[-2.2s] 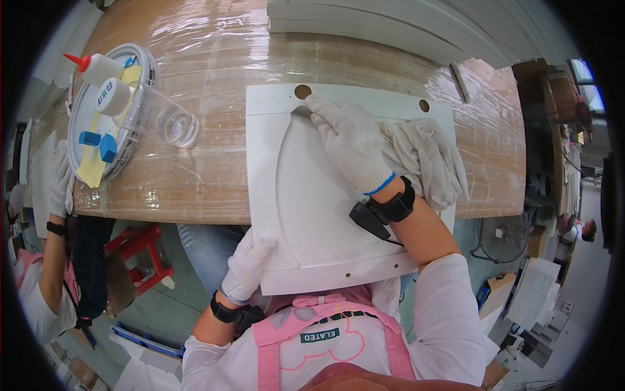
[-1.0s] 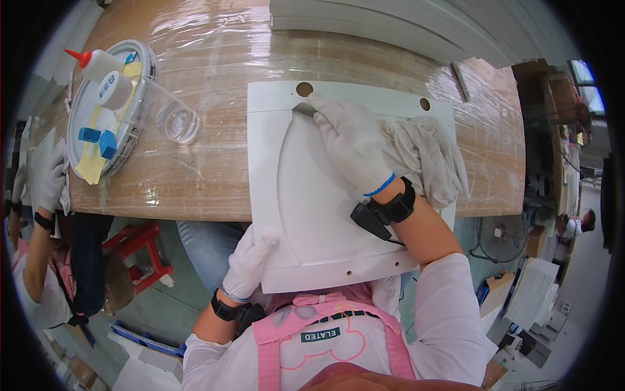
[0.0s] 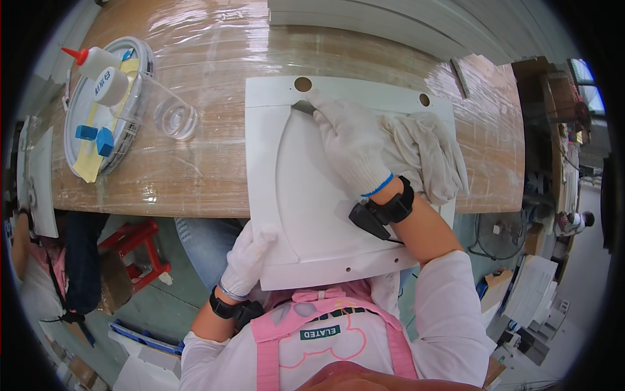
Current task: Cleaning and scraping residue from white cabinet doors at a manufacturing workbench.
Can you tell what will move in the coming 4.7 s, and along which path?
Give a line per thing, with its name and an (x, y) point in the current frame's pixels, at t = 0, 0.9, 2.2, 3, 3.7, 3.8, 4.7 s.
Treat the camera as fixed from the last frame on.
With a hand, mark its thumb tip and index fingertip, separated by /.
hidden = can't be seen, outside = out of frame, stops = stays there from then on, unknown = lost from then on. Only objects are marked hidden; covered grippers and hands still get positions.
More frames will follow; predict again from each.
flat metal scraper blade: (307, 108) (306, 109) (306, 111) (320, 108) (439, 136) (447, 140) (488, 193)
left hand: (268, 229)/(272, 214) (267, 228)/(273, 214) (268, 230)/(270, 215) (267, 238)/(268, 218) (257, 253)/(267, 238) (252, 250)/(270, 239) (228, 246)/(240, 231)
right hand: (322, 118)/(312, 100) (320, 119)/(313, 99) (320, 120)/(310, 101) (327, 121)/(322, 131) (442, 148)/(427, 138) (450, 156)/(436, 145) (484, 200)/(481, 192)

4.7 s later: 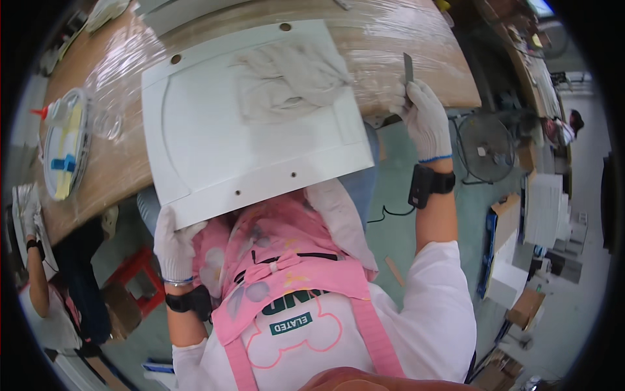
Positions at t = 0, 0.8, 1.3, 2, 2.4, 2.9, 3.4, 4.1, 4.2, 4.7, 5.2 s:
white cabinet door with round hinge holes: (252, 119) (252, 109) (253, 110) (239, 107) stops
flat metal scraper blade: (409, 76) (362, 38) stops
white cleaning rag: (291, 78) (284, 72) (307, 61) (385, 51) (374, 49) (373, 48) (375, 49) (376, 47) (372, 44) (367, 49) (317, 61)
clear plastic bottle with white cap: (103, 117) (103, 117) (103, 117) (103, 117) (100, 116) (244, 38) (276, 33) (272, 36) (244, 30) (98, 102) (107, 91)
left hand: (165, 207)/(178, 196) (156, 200)/(169, 190) (159, 199)/(168, 185) (91, 169)/(79, 171) (99, 110)/(76, 113) (240, 78)/(227, 39) (261, 53)/(253, 29) (256, 54)/(250, 33) (236, 55)/(229, 31) (105, 93)/(83, 95) (221, 193)/(230, 166)
right hand: (409, 85)/(400, 79) (276, 66)/(274, 44) (288, 75)/(280, 58) (398, 56)/(391, 43) (389, 58)/(379, 44) (390, 59)/(383, 43) (388, 61)/(382, 42) (388, 58)/(384, 41) (384, 54)/(381, 38) (376, 46)/(371, 34) (314, 59)/(312, 44)

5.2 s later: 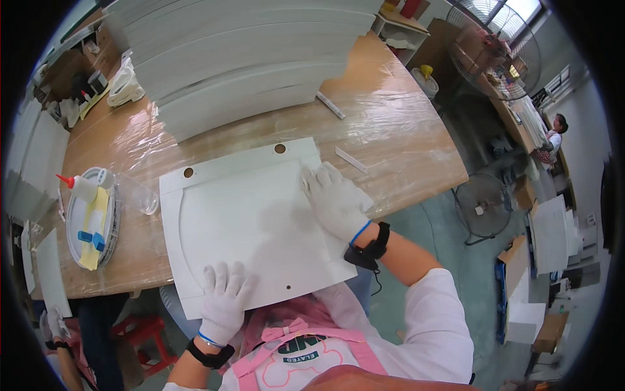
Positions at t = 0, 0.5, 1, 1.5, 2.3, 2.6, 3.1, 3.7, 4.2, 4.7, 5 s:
white cabinet door with round hinge holes: (254, 223) (256, 225) (256, 225) (254, 226) (255, 224) (258, 228) (261, 228) (265, 227) (266, 226) (266, 227) (261, 223)
white cleaning rag: (317, 183) (312, 150) (315, 151) (302, 172) (317, 223) (321, 190) (334, 274) (322, 280) (320, 277) (298, 265) (376, 251)
left hand: (242, 296)/(249, 276) (245, 299)/(253, 280) (244, 299)/(252, 281) (245, 300)/(255, 280) (246, 296)/(255, 276) (245, 295)/(255, 275) (238, 297)/(252, 275) (245, 293)/(260, 270) (247, 292)/(260, 267) (245, 291)/(252, 268) (242, 290)/(249, 265)
right hand: (314, 181)/(312, 166) (311, 153)/(310, 142) (314, 157)/(313, 147) (297, 173)/(297, 165) (315, 227)/(320, 223) (321, 186)/(323, 183) (346, 274)/(342, 267) (329, 285)/(330, 277) (320, 286)/(322, 278) (303, 270)/(296, 257) (383, 256)/(379, 247)

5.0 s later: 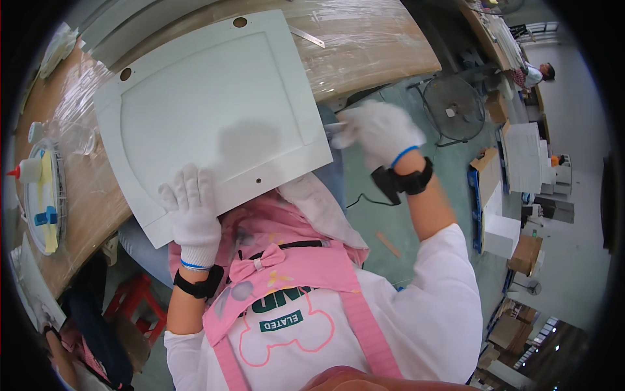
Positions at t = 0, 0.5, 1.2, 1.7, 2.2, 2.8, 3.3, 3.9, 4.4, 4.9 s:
white cabinet door with round hinge holes: (208, 119) (213, 121) (217, 123) (211, 118) (208, 116) (208, 117) (212, 112) (217, 119) (214, 123) (329, 78)
white cleaning rag: (348, 131) (309, 138) (328, 132) (268, 133) (381, 106) (178, 141) (259, 178) (322, 36) (341, 41) (341, 41)
left hand: (200, 203)/(200, 169) (198, 207)/(200, 166) (196, 201)/(197, 166) (201, 196)/(197, 165) (136, 258)/(118, 243) (151, 219)/(156, 206) (150, 215)/(160, 205) (151, 224)/(161, 211) (150, 243)/(149, 228) (140, 218)/(152, 172)
right hand: (356, 136)/(350, 127) (326, 142)/(328, 136) (340, 136)/(347, 135) (298, 140)/(287, 123) (391, 80)/(382, 68) (169, 141)/(158, 114) (264, 170)/(236, 170) (340, 37)/(342, 22) (311, 119)/(305, 123) (424, 133)/(399, 121)

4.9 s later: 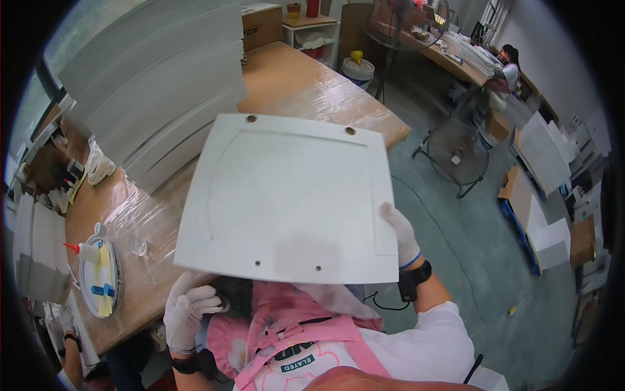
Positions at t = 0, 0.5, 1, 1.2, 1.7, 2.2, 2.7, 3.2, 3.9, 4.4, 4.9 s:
white cabinet door with round hinge holes: (291, 194) (331, 91) (304, 95) stops
white cleaning rag: (303, 156) (303, 156) (303, 156) (303, 156) (303, 156) (303, 156) (303, 156) (303, 156) (302, 149) (192, 246) (221, 200)
white cabinet door with arched panel: hidden (146, 5) (146, 5) (146, 5) (131, 9) (130, 14) (139, 144) (229, 243) (241, 237) (228, 244) (230, 238)
left hand: (179, 296)/(188, 272) (173, 303)/(177, 287) (172, 299)/(174, 286) (174, 292)/(177, 277) (166, 314)/(168, 294) (163, 326)/(164, 310) (130, 324)/(152, 283) (189, 324)/(201, 305) (215, 315)/(226, 303) (199, 313)/(220, 298) (203, 309)/(223, 295)
right hand: (385, 204)/(362, 203) (358, 99)/(353, 99) (330, 107)/(327, 110) (340, 83)/(343, 90) (135, 9)/outside (152, 4)/(136, 3) (207, 194)/(156, 185) (258, 296)/(231, 289) (301, 137)/(295, 127) (200, 273)/(179, 258) (211, 218)/(203, 198)

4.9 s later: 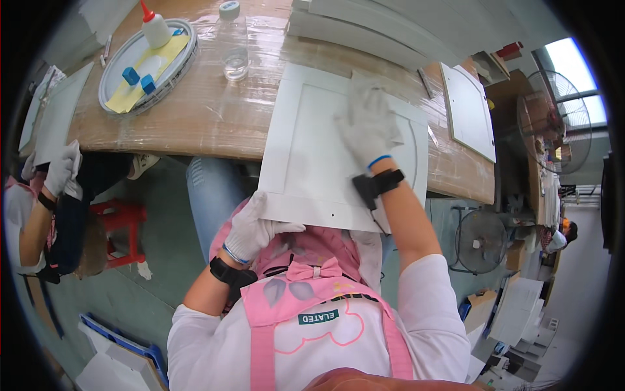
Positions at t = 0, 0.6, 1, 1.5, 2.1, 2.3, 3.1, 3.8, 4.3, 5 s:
white cleaning rag: (371, 112) (294, 97) (439, 142) (379, 112) (297, 123) (315, 196) (415, 195) (420, 216) (418, 218) (464, 148)
white cabinet door with arched panel: (342, 147) (347, 153) (343, 155) (335, 160) (339, 153) (340, 155) (336, 156) (314, 165) (304, 164) (316, 154)
left hand: (255, 190)/(283, 189) (267, 202)/(287, 198) (258, 197)/(280, 194) (273, 224)/(283, 217) (274, 221)/(284, 214) (272, 217)/(279, 204) (241, 199)/(248, 198) (219, 206)/(229, 202) (204, 204)/(217, 203) (221, 190)/(231, 191)
right hand: (343, 115)/(353, 92) (302, 105)/(297, 96) (446, 128)/(436, 121) (372, 133)/(378, 104) (284, 156)/(272, 132) (314, 207)/(291, 192) (396, 212)/(392, 195) (418, 217)/(410, 218) (412, 226)/(403, 231) (429, 135)/(432, 132)

